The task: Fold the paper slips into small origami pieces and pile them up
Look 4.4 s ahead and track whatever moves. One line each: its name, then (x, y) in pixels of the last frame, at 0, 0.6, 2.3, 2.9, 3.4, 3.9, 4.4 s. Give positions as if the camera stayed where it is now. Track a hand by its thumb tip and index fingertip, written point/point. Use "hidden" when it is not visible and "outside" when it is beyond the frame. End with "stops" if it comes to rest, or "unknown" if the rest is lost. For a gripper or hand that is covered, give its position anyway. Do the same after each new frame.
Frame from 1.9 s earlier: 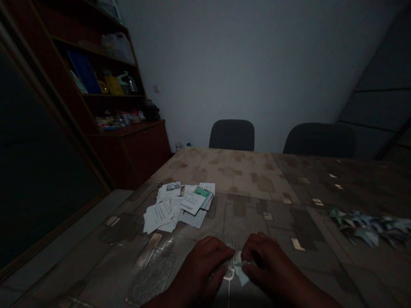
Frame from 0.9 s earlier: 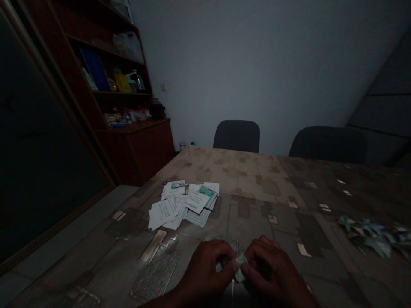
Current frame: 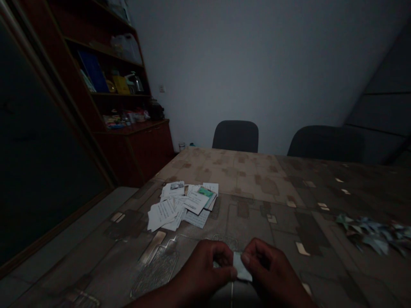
small folded paper slip: (241, 268) (238, 265) (241, 283) (242, 283) (242, 286) stops
left hand: (232, 276)/(233, 274) (233, 264)/(228, 261) unknown
right hand: (241, 254)/(249, 267) (250, 253)/(246, 254) (249, 281)/(253, 293) (250, 282)/(253, 293) (250, 278)/(250, 285) (255, 278)/(249, 283) (254, 278)/(249, 283)

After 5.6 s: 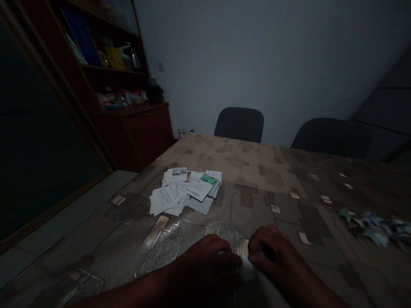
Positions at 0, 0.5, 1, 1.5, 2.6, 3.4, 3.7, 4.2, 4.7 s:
small folded paper slip: (246, 267) (244, 264) (244, 266) (245, 265) (255, 279) stops
left hand: (239, 287)/(242, 270) (234, 283)/(241, 274) (235, 280)/(241, 271) (237, 270)/(248, 262) (243, 277)/(246, 277) (244, 276)/(241, 276) (243, 276)/(242, 276) (243, 275)/(244, 275) (242, 275)/(245, 274)
right hand: (254, 257)/(255, 261) (249, 273)/(251, 281) (249, 282)/(249, 274) (261, 282)/(250, 282) (267, 290)/(260, 295) (269, 297)/(258, 294) (266, 295)/(257, 296) (266, 293)/(259, 298) (265, 295)/(260, 302)

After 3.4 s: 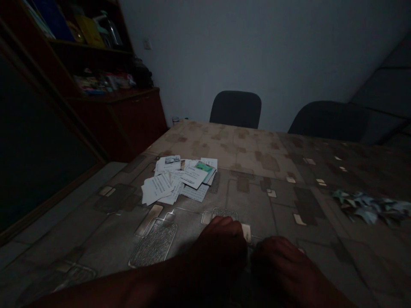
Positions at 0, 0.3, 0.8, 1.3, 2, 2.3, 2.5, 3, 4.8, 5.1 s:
small folded paper slip: (249, 259) (249, 259) (250, 259) (249, 259) (243, 259) (245, 249) (246, 251) (245, 250) (243, 259) (241, 253)
left hand: (240, 256)/(237, 257) (239, 256)/(238, 257) (238, 256)/(239, 256) (238, 256)/(241, 255) (231, 243)/(234, 245) (237, 251)/(231, 257) (236, 261)/(233, 267) (237, 261)/(233, 268) (243, 271)/(239, 263) (246, 270)/(234, 264)
right hand: (263, 276)/(253, 272) (260, 274)/(251, 275) (261, 272)/(254, 277) (260, 274)/(254, 279) (256, 268)/(253, 268) (257, 268)/(254, 266) (255, 269)/(254, 267) (260, 269)/(256, 273) (247, 250)/(245, 249) (255, 257)/(245, 246)

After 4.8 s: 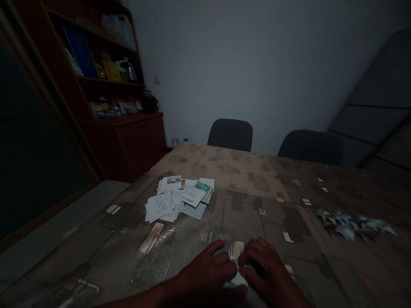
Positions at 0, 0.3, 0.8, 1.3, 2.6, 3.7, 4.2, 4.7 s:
small folded paper slip: (238, 279) (237, 273) (238, 276) (238, 259) (233, 252) (233, 261) stops
left hand: (239, 293)/(235, 284) (242, 290)/(230, 285) (219, 258)/(230, 264) (235, 264)/(234, 264) (233, 256)/(230, 255) (229, 272)/(237, 254) (224, 270)/(228, 272) (226, 273)/(233, 263)
right hand: (242, 269)/(240, 268) (250, 277)/(240, 265) (253, 282)/(240, 267) (242, 262)/(242, 257) (239, 251)/(246, 263) (242, 272)/(239, 272) (238, 267)/(241, 273) (235, 265)/(240, 270)

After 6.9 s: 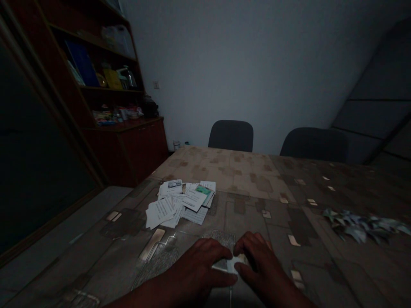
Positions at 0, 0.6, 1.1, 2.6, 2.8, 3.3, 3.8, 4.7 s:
small folded paper slip: (231, 265) (234, 265) (237, 268) (240, 263) (240, 263) (240, 262) (239, 261) (243, 257)
left hand: (222, 279)/(240, 282) (214, 274)/(235, 280) (221, 268)/(230, 258) (235, 262)/(237, 265) (235, 264)/(239, 263) (236, 258)/(237, 265) (243, 253)/(233, 254) (247, 271)/(237, 268)
right hand: (242, 264)/(237, 259) (241, 272)/(235, 263) (240, 260)/(245, 265) (244, 260)/(242, 265) (243, 258)/(243, 266) (244, 254)/(246, 265) (244, 253)/(245, 259) (244, 251)/(245, 245)

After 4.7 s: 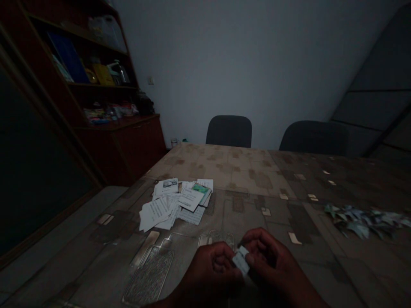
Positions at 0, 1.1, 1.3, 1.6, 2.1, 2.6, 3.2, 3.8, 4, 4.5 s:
left hand: (246, 275)/(236, 271) (237, 267)/(239, 265) (236, 263)/(237, 266) (237, 266)/(234, 273) (238, 266)/(234, 270) (231, 266)/(235, 272) (234, 267)/(237, 267) (233, 262)/(236, 264) (233, 265)/(236, 265) (228, 260)/(232, 259)
right hand: (243, 253)/(244, 246) (249, 256)/(240, 253) (248, 256)/(240, 254) (246, 256)/(238, 258) (257, 276)/(247, 280) (256, 275)/(251, 284) (255, 274)/(255, 285) (254, 271)/(254, 280) (252, 269)/(252, 277) (255, 274)/(253, 276)

